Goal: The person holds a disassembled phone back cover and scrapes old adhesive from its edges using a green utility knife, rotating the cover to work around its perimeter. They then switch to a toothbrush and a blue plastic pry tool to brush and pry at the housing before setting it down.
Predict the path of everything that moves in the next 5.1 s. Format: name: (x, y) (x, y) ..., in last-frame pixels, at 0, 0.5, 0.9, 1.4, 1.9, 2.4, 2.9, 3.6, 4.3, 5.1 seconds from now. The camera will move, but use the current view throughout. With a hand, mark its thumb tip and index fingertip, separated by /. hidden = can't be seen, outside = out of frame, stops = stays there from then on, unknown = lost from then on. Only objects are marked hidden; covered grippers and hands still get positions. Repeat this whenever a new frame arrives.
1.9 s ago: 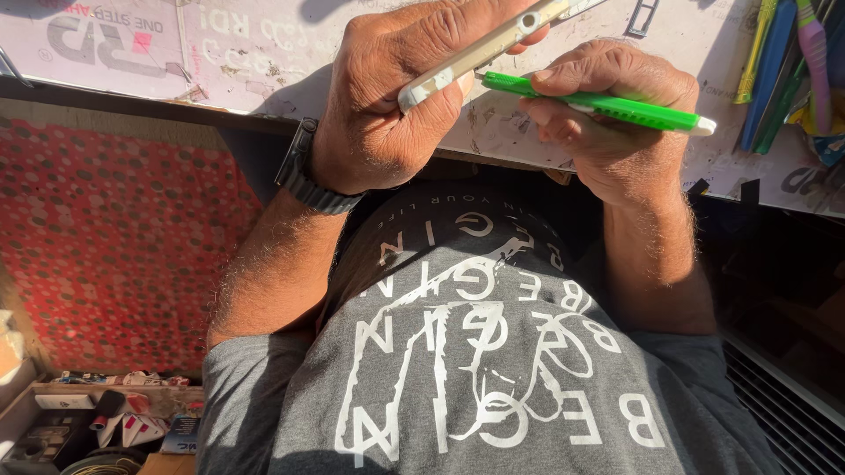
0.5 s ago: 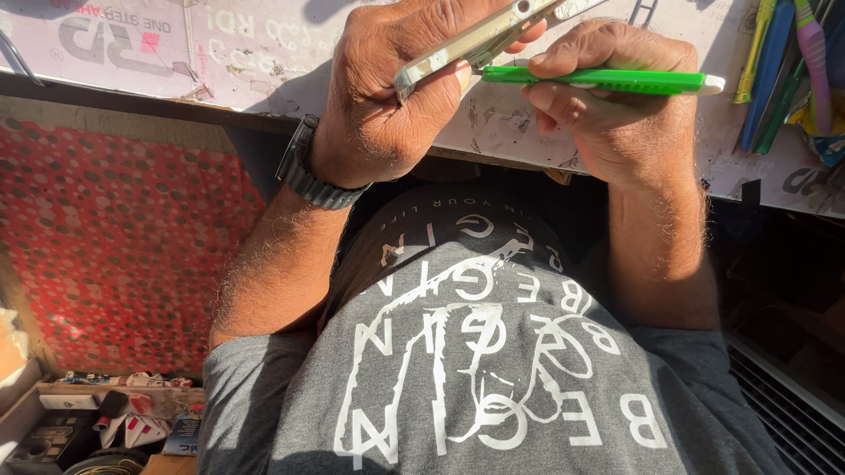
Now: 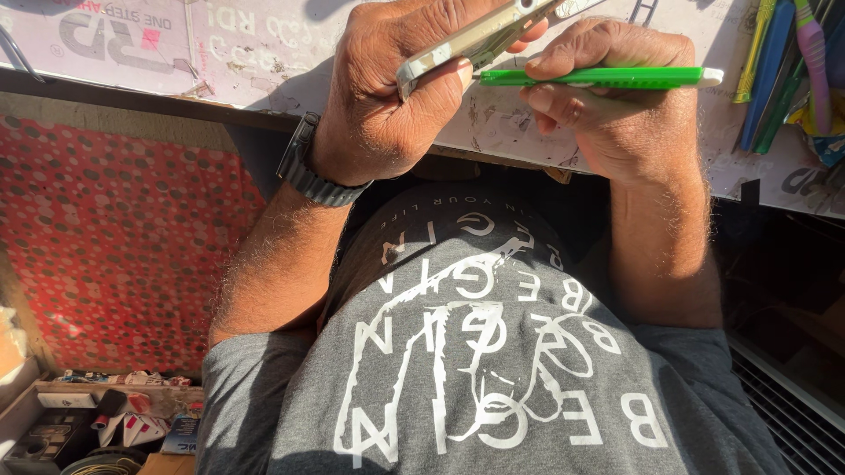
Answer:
gold phone back cover: (478, 34) (479, 37) (479, 39) (466, 37) (462, 48) (457, 39) (450, 39) (451, 36) (438, 47) (428, 31)
green utility knife: (599, 78) (603, 77) (600, 77) (596, 79) (565, 156) (555, 158) (538, 164) (542, 159) (545, 158) (555, 156)
left hand: (453, 50)/(511, 21) (457, 50)/(513, 12) (453, 56)/(518, 20) (452, 54)/(508, 27) (460, 50)/(502, 4) (459, 59)/(492, 1) (453, 45)/outside (459, 43)/outside (472, 96)/outside (429, 73)/outside
right hand: (528, 87)/(540, 67) (547, 95)/(553, 75) (531, 86)/(543, 73) (527, 85)/(541, 75) (526, 123)/(547, 115) (508, 122)/(530, 117) (505, 128)/(520, 124) (510, 122)/(525, 112) (509, 141)/(508, 112) (512, 123)/(515, 107)

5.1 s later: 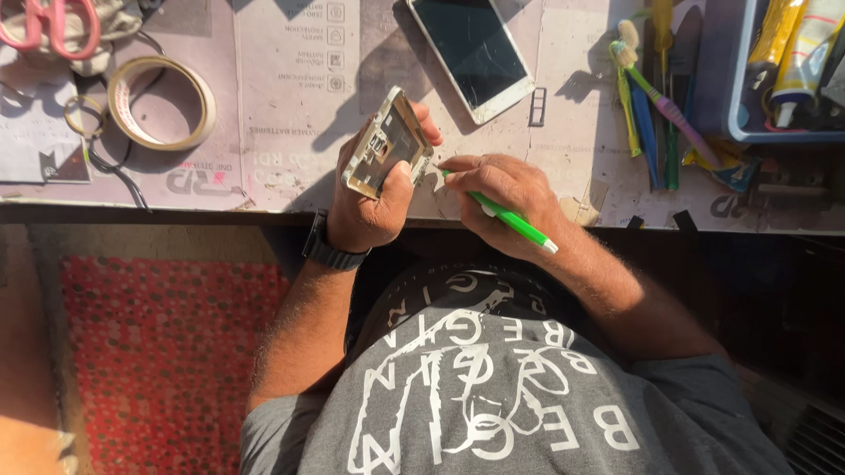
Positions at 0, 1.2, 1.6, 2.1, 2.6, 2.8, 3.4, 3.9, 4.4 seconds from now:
gold phone back cover: (387, 145) (385, 137) (383, 138) (382, 150) (402, 154) (395, 152) stops
left hand: (393, 170)/(422, 112) (388, 164)/(416, 106) (388, 162)/(419, 104) (396, 154)/(419, 135) (409, 153)/(426, 129) (401, 153)/(422, 133) (405, 149)/(420, 126) stops

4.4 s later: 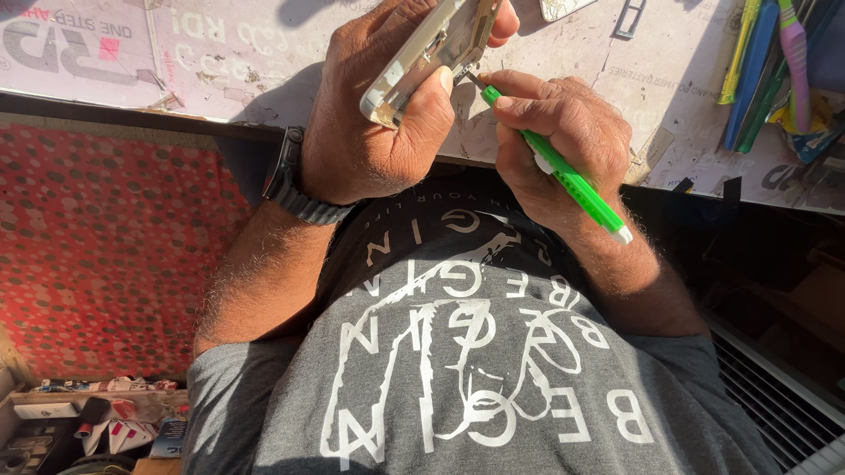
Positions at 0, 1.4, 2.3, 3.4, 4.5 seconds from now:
gold phone back cover: (430, 53) (432, 52) (452, 60) (474, 72) (481, 74)
left hand: (443, 60)/(484, 19) (440, 58)/(492, 18) (452, 70)/(496, 17) (460, 84)/(500, 33) (464, 90)/(496, 29)

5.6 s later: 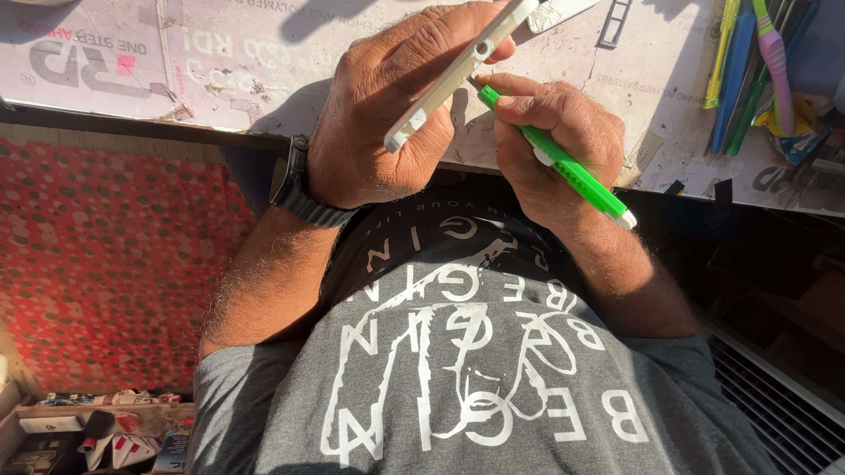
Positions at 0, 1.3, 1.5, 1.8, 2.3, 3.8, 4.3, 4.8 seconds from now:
gold phone back cover: (459, 73) (454, 69) (453, 68) (454, 69) (447, 68) hidden hidden (287, 56)
green utility knife: (554, 154) (546, 162) (552, 159) (550, 159) (559, 162) (619, 92) stops
left hand: (447, 88)/(481, 51) (455, 92)/(489, 36) (447, 88)/(488, 36) (444, 87)/(480, 40) (441, 83)/(482, 31) unknown
right hand: (491, 116)/(506, 113) (493, 116)/(501, 114) (494, 115)/(504, 115) (497, 121)/(505, 118) (496, 134)/(516, 120) (469, 156)/(477, 107) (397, 304)/(353, 237) (422, 233)/(427, 193)

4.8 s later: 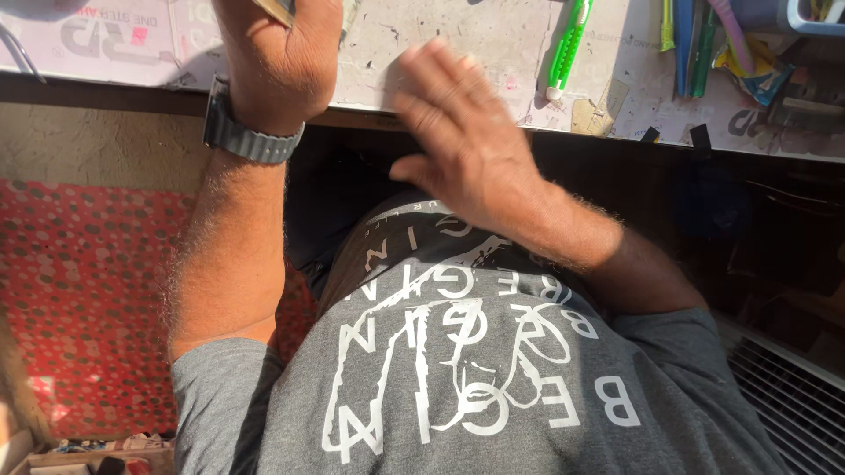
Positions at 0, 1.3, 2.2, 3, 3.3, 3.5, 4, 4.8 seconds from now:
gold phone back cover: (273, 9) outside (451, 8) outside stops
green utility knife: (572, 36) (525, 100) (551, 59) (548, 46) (554, 44) (553, 42) (555, 40) (561, 26)
left hand: outside/(332, 14) (413, 13)/outside (413, 39)/outside (421, 22)/outside (420, 22)/outside (423, 21)/outside (418, 21)/outside (416, 26)/outside
right hand: (409, 185)/(408, 140) (489, 106)/(501, 78) (487, 62)/(496, 44) (482, 57)/(498, 38) (483, 59)/(498, 38) (483, 62)/(501, 40) (488, 56)/(499, 33) (487, 57)/(499, 35)

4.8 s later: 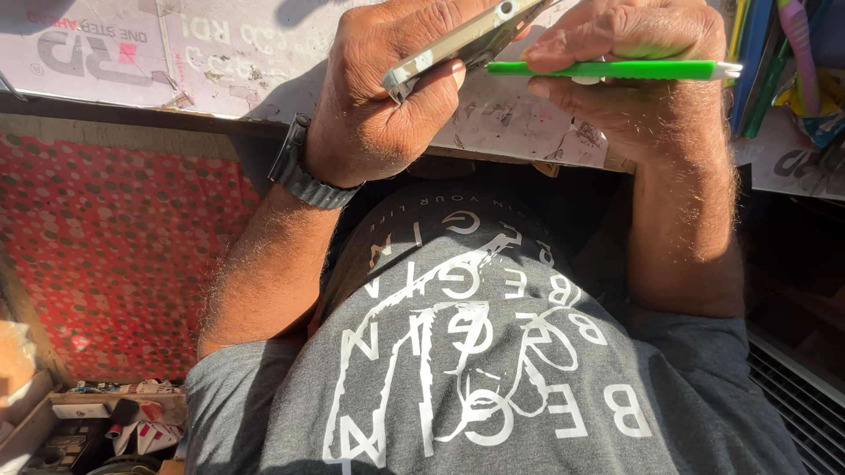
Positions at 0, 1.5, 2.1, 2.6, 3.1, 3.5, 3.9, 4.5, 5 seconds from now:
gold phone back cover: (465, 40) (451, 38) (450, 44) (454, 41) (451, 37) (478, 62) (455, 74) (417, 47) (422, 46)
green utility knife: (611, 69) (603, 89) (612, 113) (599, 110) (582, 129) (557, 142) (533, 144) (541, 129) (570, 126)
left hand: (445, 62)/(486, 11) (440, 60)/(488, 10) (446, 56)/(497, 3) (445, 63)/outside (442, 54)/outside (479, 90)/outside (464, 98)/outside (436, 77)/outside (432, 85)/outside
right hand: (522, 92)/(538, 74) (536, 88)/(548, 75) (535, 93)/(557, 90) (529, 90)/(550, 83) (525, 99)/(538, 97) (509, 82)/(519, 79) (494, 96)/(498, 81) (488, 90)/(494, 78) (495, 76)/(509, 68)

